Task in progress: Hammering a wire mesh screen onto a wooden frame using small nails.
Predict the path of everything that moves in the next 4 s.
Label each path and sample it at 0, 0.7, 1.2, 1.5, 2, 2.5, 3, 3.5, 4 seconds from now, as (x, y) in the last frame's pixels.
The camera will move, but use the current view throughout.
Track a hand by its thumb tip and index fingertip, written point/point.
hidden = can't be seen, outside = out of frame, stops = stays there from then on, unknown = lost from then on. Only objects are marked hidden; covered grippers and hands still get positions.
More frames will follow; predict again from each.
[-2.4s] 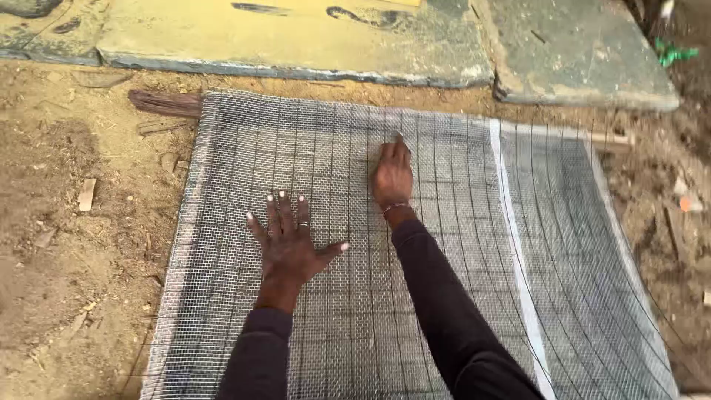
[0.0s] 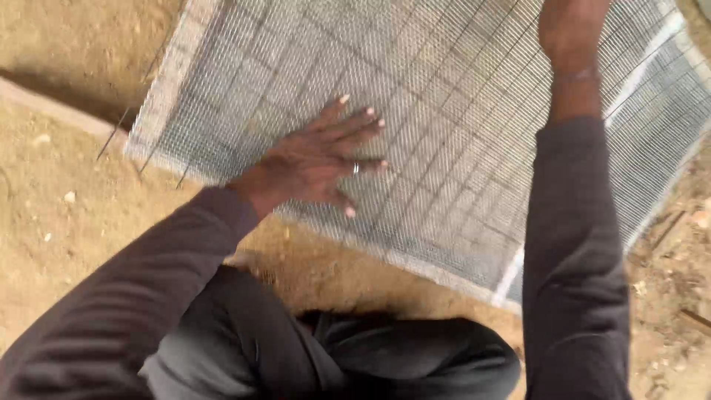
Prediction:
black wire grid mesh sheet: (411, 122) (454, 203) (459, 201) (451, 179) (461, 154) (469, 134) (464, 126) stops
left hand: (353, 219)/(389, 164) (351, 196)/(361, 131) (249, 162)/(211, 137) (247, 168)/(188, 105) (236, 164)/(176, 108) (235, 159)/(179, 108) (236, 156)/(186, 118) (233, 159)/(179, 109) (235, 159)/(180, 104)

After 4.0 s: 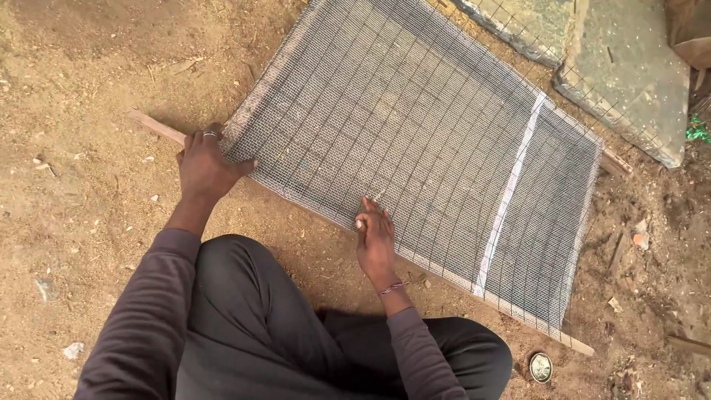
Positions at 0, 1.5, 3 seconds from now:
black wire grid mesh sheet: (422, 136) (440, 129) (439, 105)
left hand: (255, 168)/(218, 128) (256, 163)/(235, 142) (252, 159)/(242, 143)
right hand: (358, 222)/(359, 221) (358, 225)/(368, 209) (262, 149)/(259, 139)

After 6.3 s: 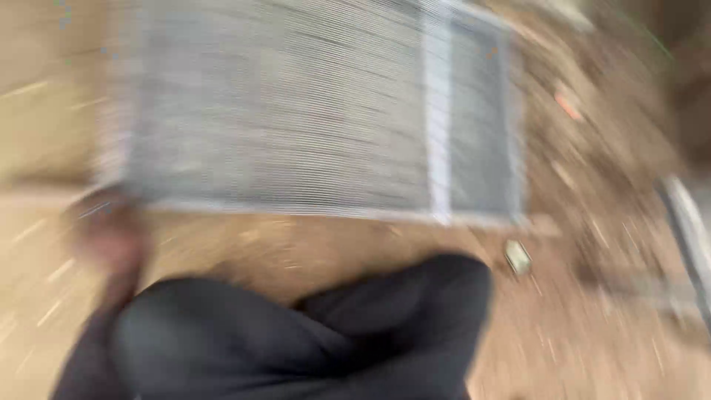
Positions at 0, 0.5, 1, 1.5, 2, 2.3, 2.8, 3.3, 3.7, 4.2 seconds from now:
hammer with wooden handle: hidden hidden hidden (339, 209) (255, 218) (167, 228) (151, 230) (150, 226) (171, 216) (150, 216)
left hand: (115, 210)/(98, 201) (110, 229)/(100, 216) (106, 231)/(99, 216) (102, 226)/(96, 214) (108, 225)/(98, 216) (118, 226)/(109, 223) (116, 232)/(104, 228) (118, 231)/(105, 227) (136, 226)/(106, 224) (155, 222)/(67, 217)

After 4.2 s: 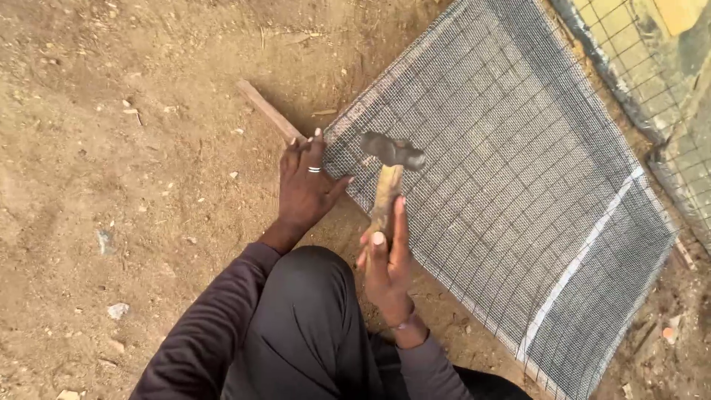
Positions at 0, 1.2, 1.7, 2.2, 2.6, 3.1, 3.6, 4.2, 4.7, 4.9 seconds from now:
hammer with wooden handle: (387, 191) (386, 192) (380, 199) (356, 196) (409, 192) (380, 196) (378, 186) (396, 202) (382, 197) (389, 191)
left hand: (351, 182)/(317, 134) (349, 181)/(320, 132) (350, 181)/(320, 133) (346, 183)/(321, 134) (353, 186)/(323, 138) (349, 182)/(321, 134) (347, 189)/(324, 136) (354, 191)/(328, 141) stops
right hand: (377, 235)/(397, 198) (375, 233)/(395, 200) (369, 231)/(388, 198) (355, 226)/(371, 190) (413, 201)/(420, 199) (396, 164)/(397, 161) (400, 168)/(405, 162) (377, 229)/(372, 215) (369, 227)/(367, 211) (372, 222)/(370, 206)

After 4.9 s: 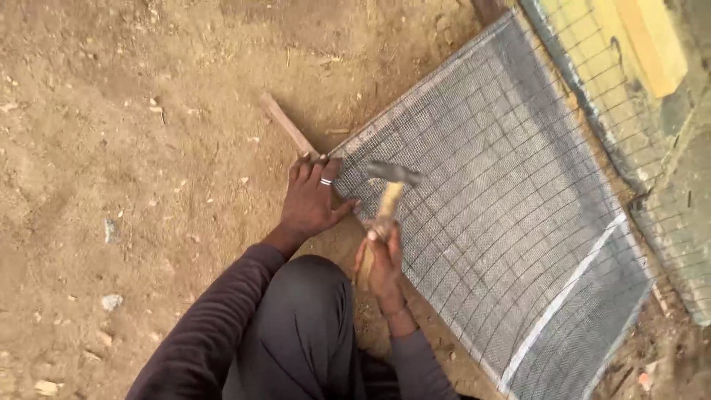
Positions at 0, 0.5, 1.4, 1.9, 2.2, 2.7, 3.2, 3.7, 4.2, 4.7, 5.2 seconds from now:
hammer with wooden handle: (388, 206) (380, 210) (359, 190) (353, 189) (383, 282) (365, 324) stops
left hand: (357, 201)/(336, 154) (356, 200)/(336, 153) (351, 201)/(333, 148) (352, 198)/(330, 143) (348, 197)/(333, 154) (344, 236)/(346, 201) (335, 237)/(329, 215) (340, 253)/(338, 223) (377, 367)/(393, 350) outside (357, 331)/(360, 329)
right hand: (369, 232)/(368, 217) (366, 235)/(369, 223) (354, 227)/(366, 213) (356, 220)/(368, 207) (384, 322)/(389, 278) (424, 393)/(438, 378) outside outside outside (420, 394)/(414, 391) (364, 266)/(385, 239)

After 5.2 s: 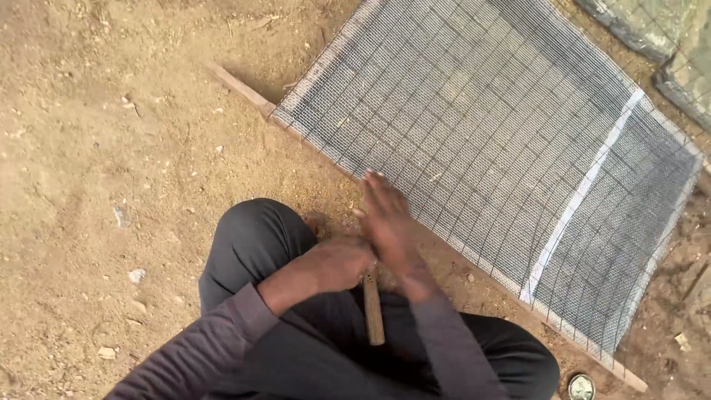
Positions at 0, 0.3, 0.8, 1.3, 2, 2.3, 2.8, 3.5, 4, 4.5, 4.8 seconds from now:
hammer with wooden handle: (372, 298) (372, 298) (372, 298) (372, 298) (372, 292) (373, 286) (410, 239) (380, 211) (377, 212) (389, 207) (380, 203)
left hand: (362, 270)/(366, 269) (347, 234)/(350, 230) (354, 160)/(357, 157) (349, 171)/(353, 167) (350, 173)/(350, 173) (347, 178)/(348, 176) (347, 182)/(348, 150) (350, 183)/(342, 148) (350, 186)/(341, 152) (376, 194)/(333, 161) (376, 190)/(329, 157)
right hand: (356, 213)/(366, 181) (343, 206)/(357, 170) (349, 208)/(360, 174) (355, 216)/(367, 175) (353, 294)/(377, 273) (362, 292)/(380, 270) (389, 270)/(399, 241) (370, 235)/(371, 227) (369, 235)/(371, 227) (377, 232)/(377, 224) (369, 235)/(372, 221)

